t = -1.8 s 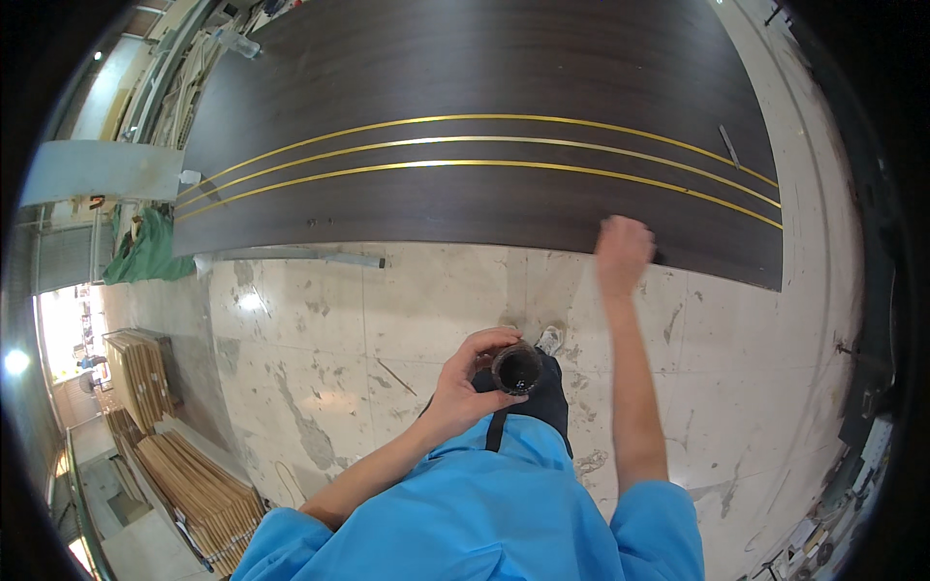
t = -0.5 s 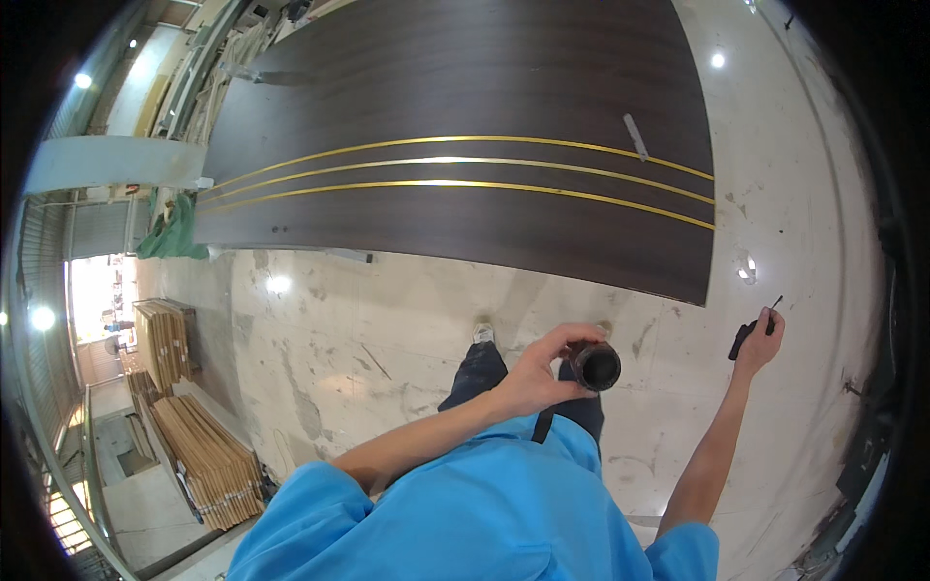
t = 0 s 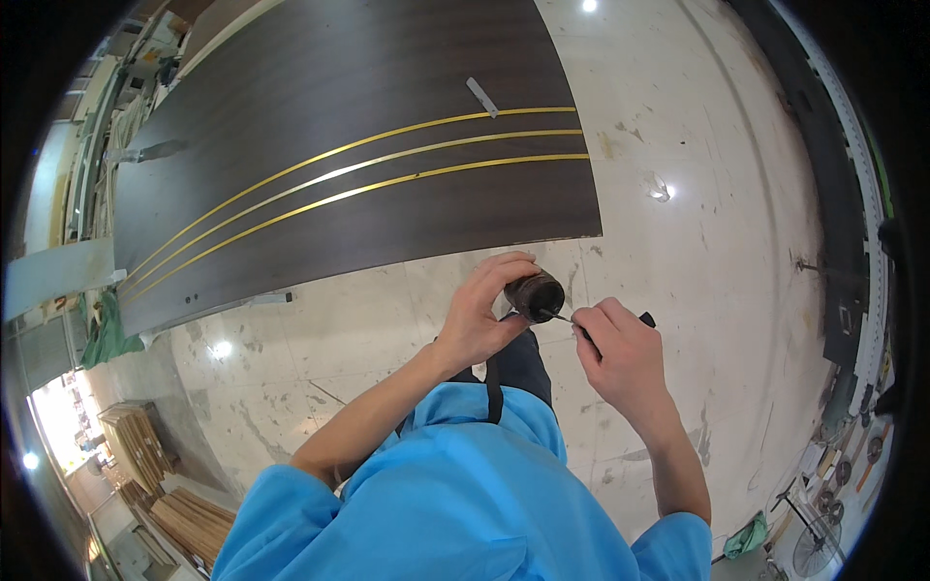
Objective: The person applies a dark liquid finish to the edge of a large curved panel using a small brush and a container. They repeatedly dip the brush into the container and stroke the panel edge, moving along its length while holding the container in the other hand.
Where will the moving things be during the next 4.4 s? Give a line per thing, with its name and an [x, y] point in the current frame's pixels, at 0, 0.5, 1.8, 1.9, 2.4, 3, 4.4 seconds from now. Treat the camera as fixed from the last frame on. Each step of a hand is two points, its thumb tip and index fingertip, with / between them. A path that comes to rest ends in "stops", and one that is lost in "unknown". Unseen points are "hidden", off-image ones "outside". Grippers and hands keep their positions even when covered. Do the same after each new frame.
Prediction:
small jar of dark finish: [536, 295] [517, 320] [457, 323] [458, 323] [457, 321] [462, 320] [478, 319]
small thin brush: [567, 320] [537, 352] [535, 258] [531, 258] [521, 258] [559, 254] [560, 255]
black cloth rag: [645, 321] [609, 345] [523, 300] [521, 299] [511, 298] [546, 290] hidden
left hand: [530, 319]/[536, 272] [500, 337]/[517, 297] [464, 351]/[454, 300] [464, 351]/[454, 300] [465, 349]/[455, 299] [468, 346]/[460, 297] [482, 347]/[477, 296]
right hand: [581, 332]/[581, 323] [542, 355]/[543, 351] [532, 267]/[535, 265] [529, 267]/[532, 266] [523, 266]/[527, 266] [548, 261]/[552, 262] [556, 263]/[559, 260]

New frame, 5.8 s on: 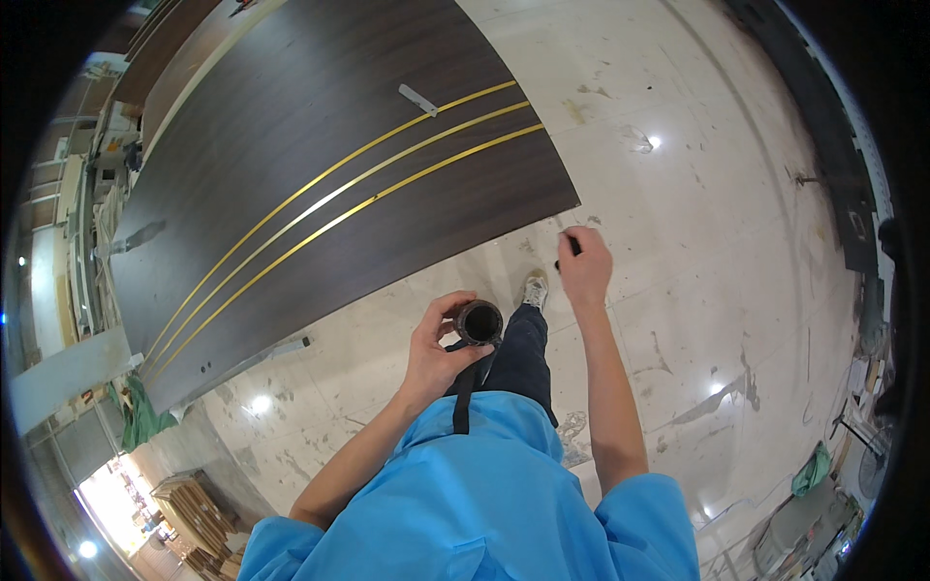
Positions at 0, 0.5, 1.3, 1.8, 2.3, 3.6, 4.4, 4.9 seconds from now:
small jar of dark finish: [478, 322] [486, 325] [484, 330] [484, 332] [476, 346] [489, 368] hidden hidden
small thin brush: [561, 229] [587, 218] [572, 221] [548, 230] [561, 211] [520, 243] [512, 245] [510, 246]
black cloth rag: [558, 266] [569, 269] [560, 269] [544, 269] [547, 238] [514, 291] [505, 281] [504, 289]
left hand: [490, 351]/[473, 298] [494, 350]/[479, 299] [493, 358]/[478, 304] [493, 362]/[479, 309] [487, 377]/[469, 322] [498, 397]/[487, 340] unknown
right hand: [569, 234]/[572, 232] [581, 230]/[584, 229] [570, 231]/[574, 229] [549, 237]/[550, 234] [550, 219]/[552, 212] [525, 253]/[527, 249] [507, 254]/[510, 252] [505, 256]/[506, 253]

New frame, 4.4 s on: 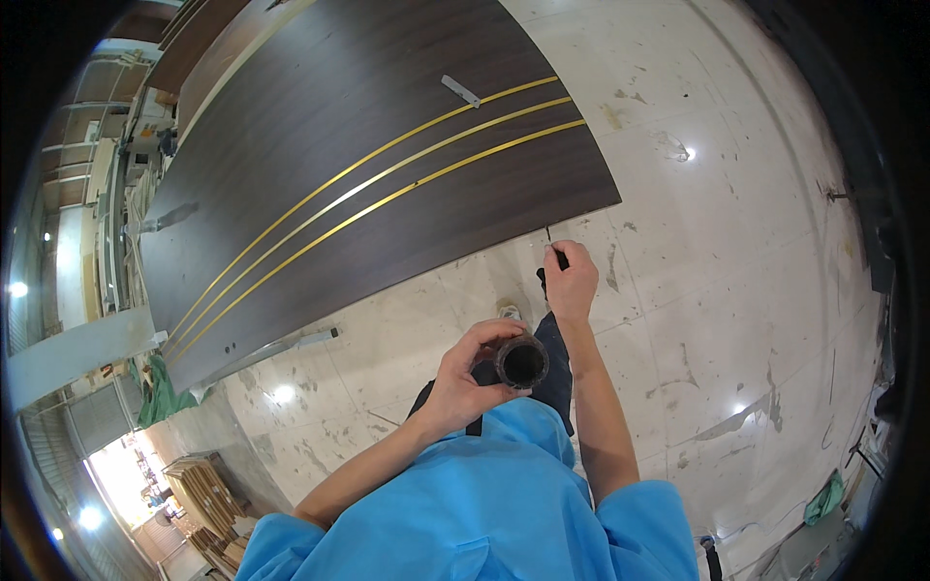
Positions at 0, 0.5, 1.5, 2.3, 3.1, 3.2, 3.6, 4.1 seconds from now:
small jar of dark finish: hidden hidden [521, 359] [524, 358] [522, 355] [524, 356] [525, 355] [514, 296]
small thin brush: [551, 241] [549, 242] [556, 239] [555, 239] [593, 226] [576, 232] [598, 228] [567, 303]
black cloth rag: [542, 277] [540, 286] [549, 277] [551, 281] [580, 265] [567, 270] [578, 279] [584, 343]
right hand: [545, 250]/[548, 248] [544, 252]/[545, 249] [563, 245]/[566, 242] [563, 245]/[563, 243] [586, 238]/[588, 235] [583, 239]/[586, 235] [591, 238]/[592, 233] [581, 311]/[581, 301]

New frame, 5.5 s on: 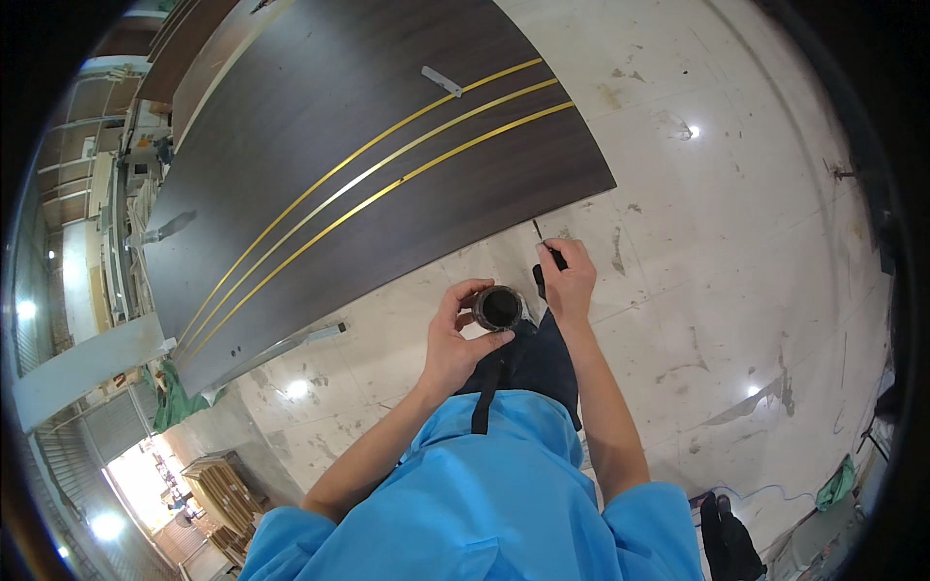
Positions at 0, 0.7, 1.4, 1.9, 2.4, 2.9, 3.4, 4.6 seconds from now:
small jar of dark finish: [497, 308] [506, 315] [514, 316] [514, 316] [514, 316] [516, 319] [514, 362] [495, 311]
small thin brush: [541, 235] [571, 224] [589, 212] [590, 212] [618, 200] [612, 205] [407, 227] [630, 82]
black cloth rag: [541, 277] [552, 269] [573, 265] [585, 256] [609, 244] [600, 255] [493, 224] [679, 129]
left hand: [509, 336]/[487, 285] [516, 343]/[499, 291] [526, 348]/[509, 290] unknown
right hand: [544, 248]/[547, 244] [566, 228]/[570, 226] [585, 223]/[588, 219] [593, 222]/[596, 218] [618, 215]/[621, 211] [608, 214]/[611, 211] [434, 229]/[433, 225] [648, 89]/[644, 89]

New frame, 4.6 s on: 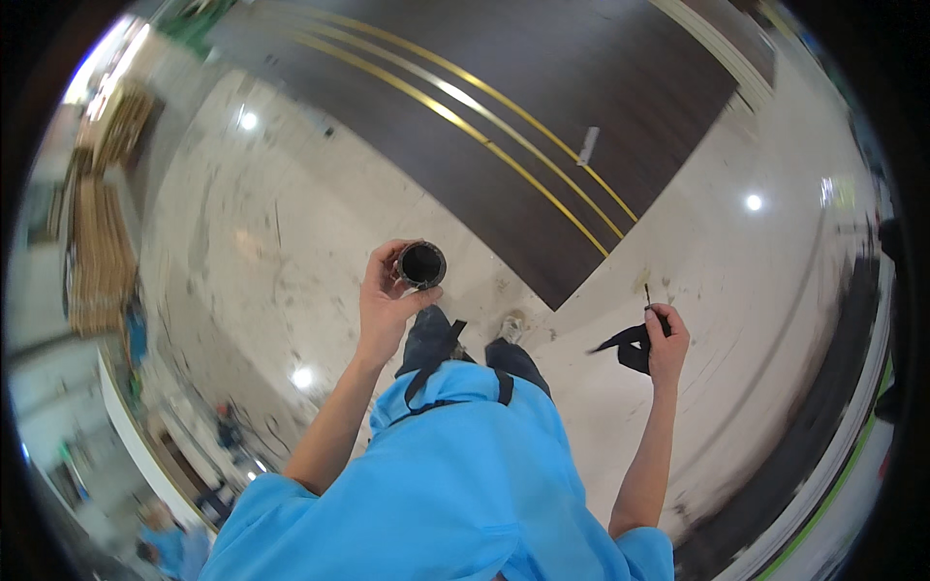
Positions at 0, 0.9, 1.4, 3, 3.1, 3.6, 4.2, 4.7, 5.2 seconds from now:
small jar of dark finish: [420, 266] [474, 411] [567, 386] [598, 393] stops
small thin brush: [648, 298] [552, 215] [551, 277] [550, 286] [558, 295] [557, 296] [547, 284] [527, 267] [523, 261]
black cloth rag: [628, 347] [579, 260] [565, 285] [561, 295] [560, 246] [557, 247] [560, 291] [558, 265] [555, 259]
left hand: [440, 294]/[412, 243] [502, 412]/[451, 405] [596, 375]/[541, 392] [627, 378]/[576, 401] stops
right hand: [648, 314]/[648, 311] [557, 222]/[554, 220] [556, 272]/[552, 267] [556, 282]/[554, 279] [562, 286]/[559, 282] [562, 285]/[559, 283] [550, 275]/[547, 271] [532, 261]/[531, 257] [528, 255]/[527, 252]

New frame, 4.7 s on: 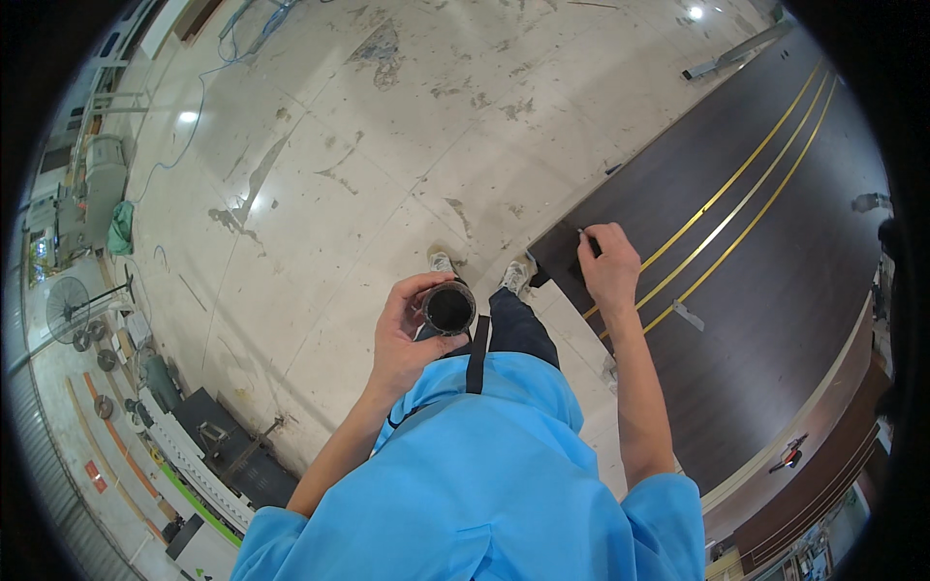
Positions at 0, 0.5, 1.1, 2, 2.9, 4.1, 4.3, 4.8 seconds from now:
small jar of dark finish: [446, 309] [449, 309] [458, 304] [461, 297] [461, 304] [445, 324] [447, 320] [423, 327]
small thin brush: [578, 229] [585, 226] [598, 213] [615, 196] [578, 226] [561, 172] [480, 247] [659, 110]
black cloth rag: [578, 264] [585, 262] [596, 253] [613, 239] [630, 231] [582, 217] [546, 232] [641, 149]
left hand: [466, 342]/[440, 281] [468, 343]/[443, 281] [476, 337]/[450, 275] [480, 330]/[456, 267] [479, 337]/[454, 274] [464, 358]/[437, 296] [466, 355]/[438, 295] [443, 359]/[413, 299]

